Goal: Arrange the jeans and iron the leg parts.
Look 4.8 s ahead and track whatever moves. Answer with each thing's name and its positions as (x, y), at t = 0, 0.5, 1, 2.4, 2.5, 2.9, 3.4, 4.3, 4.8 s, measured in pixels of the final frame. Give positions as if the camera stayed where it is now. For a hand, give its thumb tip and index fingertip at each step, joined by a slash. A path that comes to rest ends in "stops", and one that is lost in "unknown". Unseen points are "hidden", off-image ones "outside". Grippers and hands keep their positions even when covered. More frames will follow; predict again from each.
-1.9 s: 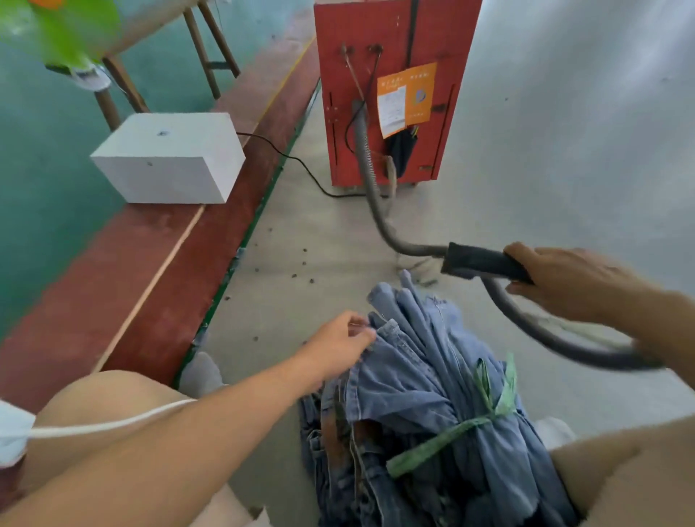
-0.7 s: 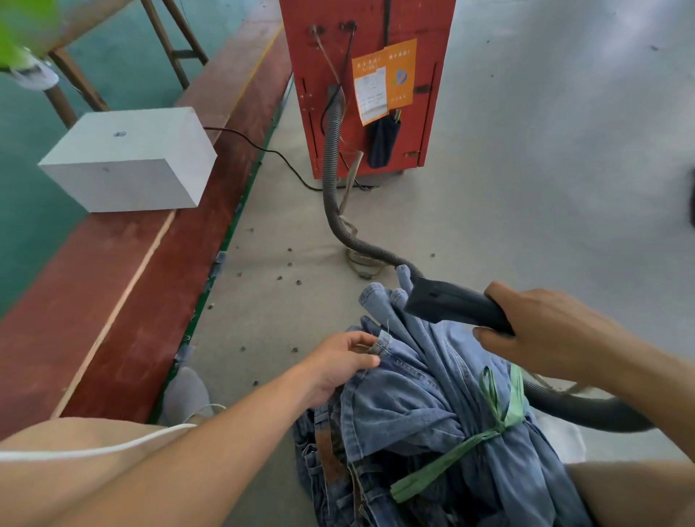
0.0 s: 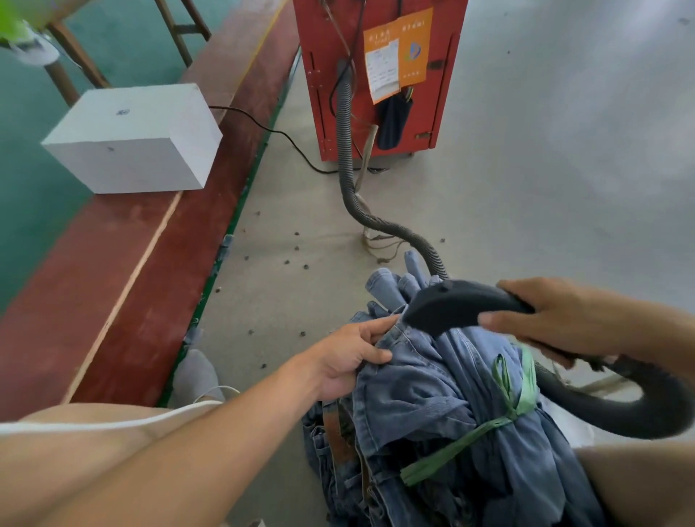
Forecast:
black handheld tool with gray hose: (465, 304) (446, 305) (432, 362) (488, 260) (494, 269) (510, 255) (515, 265) (448, 320) (454, 285)
bundle of blue jeans tied with green strip: (451, 407) (452, 412) (450, 424) (456, 413) (457, 411) (464, 411) (463, 418) (457, 422) (452, 415)
left hand: (390, 363)/(412, 322) (386, 351)/(408, 318) (379, 370)/(380, 363) (401, 332)/(431, 311) (400, 324)/(412, 308) (441, 351)/(435, 315) (450, 354)/(453, 339) (418, 378)/(439, 400) (396, 337)/(406, 334)
right hand: (476, 316)/(493, 324) (459, 318)/(478, 325) (454, 376)/(463, 360) (495, 284)/(526, 296) (507, 291)/(532, 303) (516, 279)/(547, 294) (521, 282)/(562, 301) (467, 351)/(486, 336) (467, 313)/(487, 303)

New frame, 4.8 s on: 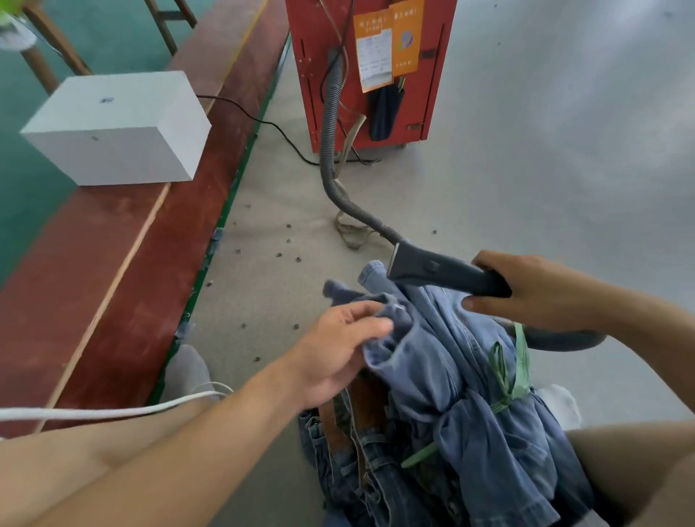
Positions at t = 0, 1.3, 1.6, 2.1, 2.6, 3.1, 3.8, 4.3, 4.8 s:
black handheld tool with gray hose: (447, 273) (482, 287) (484, 296) (485, 282) (473, 270) (465, 276) (490, 221) (497, 244) (486, 250)
left hand: (391, 325)/(401, 322) (456, 338)/(413, 302) (440, 352)/(431, 331) (422, 354)/(441, 298) (418, 339)/(438, 294) (416, 318)/(434, 300) (452, 343)/(417, 276) (402, 315)/(386, 315) (420, 328)/(427, 321)
right hand: (461, 301)/(481, 290) (492, 295)/(518, 302) (496, 303)/(516, 310) (500, 297)/(514, 296) (485, 287)/(498, 283) (472, 291)/(492, 293) (497, 241)/(517, 245) (510, 265)/(524, 263) (493, 269)/(506, 269)

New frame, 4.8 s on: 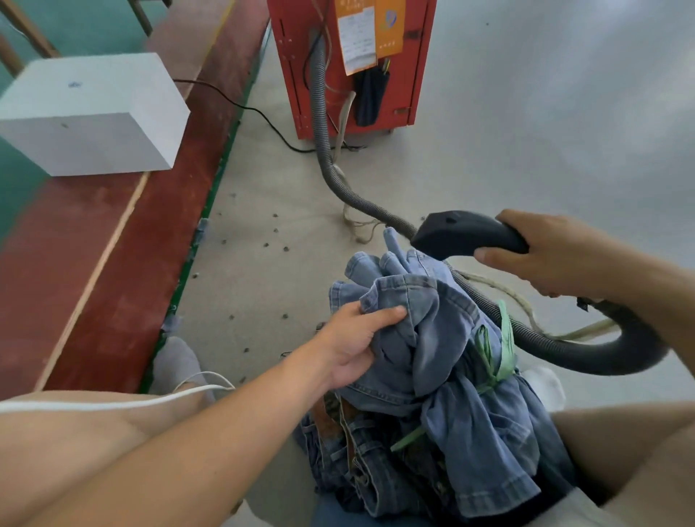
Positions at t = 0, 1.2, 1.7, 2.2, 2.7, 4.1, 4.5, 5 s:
black handheld tool with gray hose: (469, 234) (486, 262) (484, 246) (489, 227) (495, 292) (449, 256) (443, 298) (445, 251)
left hand: (404, 314)/(412, 307) (397, 307)/(411, 298) (397, 310)/(413, 302) (388, 362)/(417, 367) (357, 359)/(392, 354) (428, 425)/(417, 401) (404, 460)/(403, 457) (357, 313)/(337, 320)
right hand: (476, 253)/(488, 253) (499, 277)/(509, 272) (497, 261)/(509, 258) (496, 245)/(513, 242) (522, 308)/(506, 288) (460, 278)/(467, 264) (454, 317)/(451, 294) (453, 273)/(462, 257)

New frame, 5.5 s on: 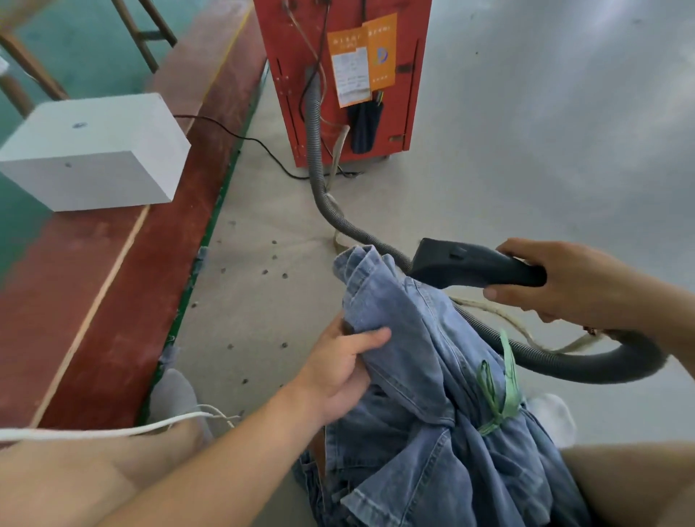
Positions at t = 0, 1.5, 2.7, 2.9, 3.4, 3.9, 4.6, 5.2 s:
black handheld tool with gray hose: (474, 266) (437, 286) (459, 314) (455, 300) (415, 297) (452, 249) (472, 249) (450, 278)
left hand: (393, 333)/(391, 306) (391, 307)/(392, 287) (366, 394)/(367, 372) (345, 380)/(353, 354) (366, 345)/(384, 350) (419, 375)/(439, 369) (482, 468)/(530, 449) (384, 342)/(388, 356)
right hand: (483, 291)/(487, 276) (451, 305)/(462, 300) (476, 336)/(483, 327) (467, 318)/(479, 314) (435, 319)/(437, 306) (471, 277)/(480, 272) (482, 271)/(499, 270) (465, 297)/(471, 287)

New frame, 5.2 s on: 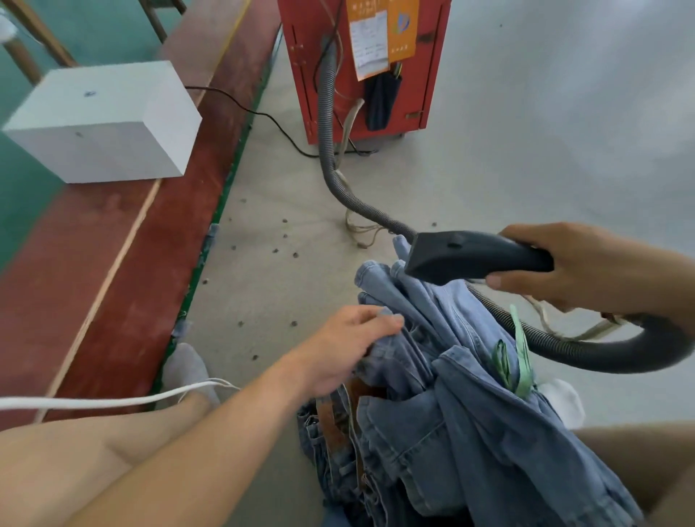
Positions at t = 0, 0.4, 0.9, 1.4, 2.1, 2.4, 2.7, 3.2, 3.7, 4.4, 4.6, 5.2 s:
black handheld tool with gray hose: (474, 256) (476, 307) (495, 289) (496, 323) (450, 259) (447, 272) (495, 250) (508, 258) (550, 248) (500, 302) (500, 235) (495, 256)
bundle of blue jeans tied with green strip: (456, 393) (463, 396) (459, 396) (461, 396) (462, 400) (464, 394) (479, 396) (482, 386) (476, 389) (472, 396) (472, 398) (466, 388)
left hand: (399, 321)/(403, 335) (376, 313)/(421, 323) (406, 335)/(431, 330) (429, 370)/(447, 348) (470, 358)/(418, 332) (354, 346)/(341, 353) (409, 389)/(417, 363) (402, 311)/(419, 305) (423, 322)/(424, 308) (423, 341)/(404, 355) (457, 392)/(474, 399) (352, 351)/(347, 361)
right hand: (488, 276)/(494, 266) (496, 327)/(489, 308) (515, 309)/(519, 302) (519, 341)/(515, 326) (440, 318)/(484, 301) (479, 314)/(487, 302) (519, 299)/(526, 286) (528, 307)/(534, 297) (571, 288)/(563, 241) (534, 320)/(510, 299) (523, 265)/(524, 254) (509, 283)/(506, 265)

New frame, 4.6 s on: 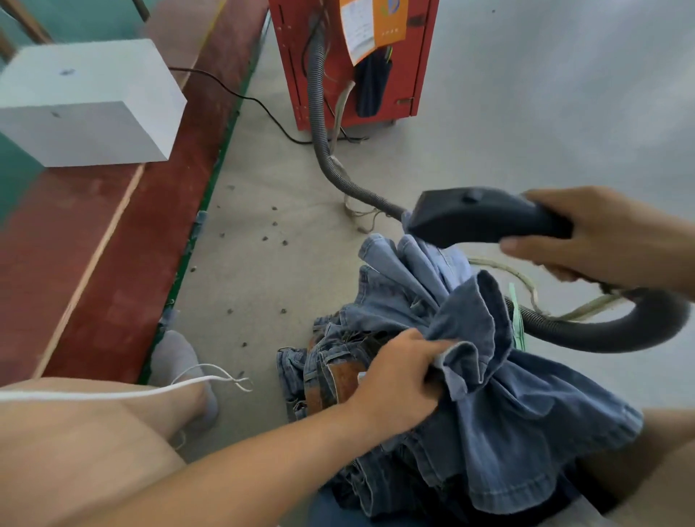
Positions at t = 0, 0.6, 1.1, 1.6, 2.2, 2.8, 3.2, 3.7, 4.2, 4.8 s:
black handheld tool with gray hose: (484, 216) (480, 239) (481, 225) (502, 263) (489, 263) (497, 283) (509, 279) (517, 250) (537, 248) (511, 222)
bundle of blue jeans tied with green strip: (456, 378) (451, 371) (452, 357) (452, 369) stops
left hand: (442, 373)/(458, 379) (340, 336)/(335, 346) (391, 296)/(388, 272) (417, 357)/(416, 322) (422, 368)/(439, 324) (438, 339)/(445, 316) (436, 359)/(431, 323) (431, 345)/(441, 330) (431, 281)/(411, 290) (430, 297)/(442, 288)
right hand: (506, 245)/(507, 236) (493, 265)/(491, 248) (492, 250)/(491, 233) (528, 287)/(519, 276) (505, 278)/(511, 271) (510, 295)/(521, 292) (532, 299)/(523, 289) (531, 276)/(542, 271) (564, 277)/(551, 268) (526, 252)/(529, 239)

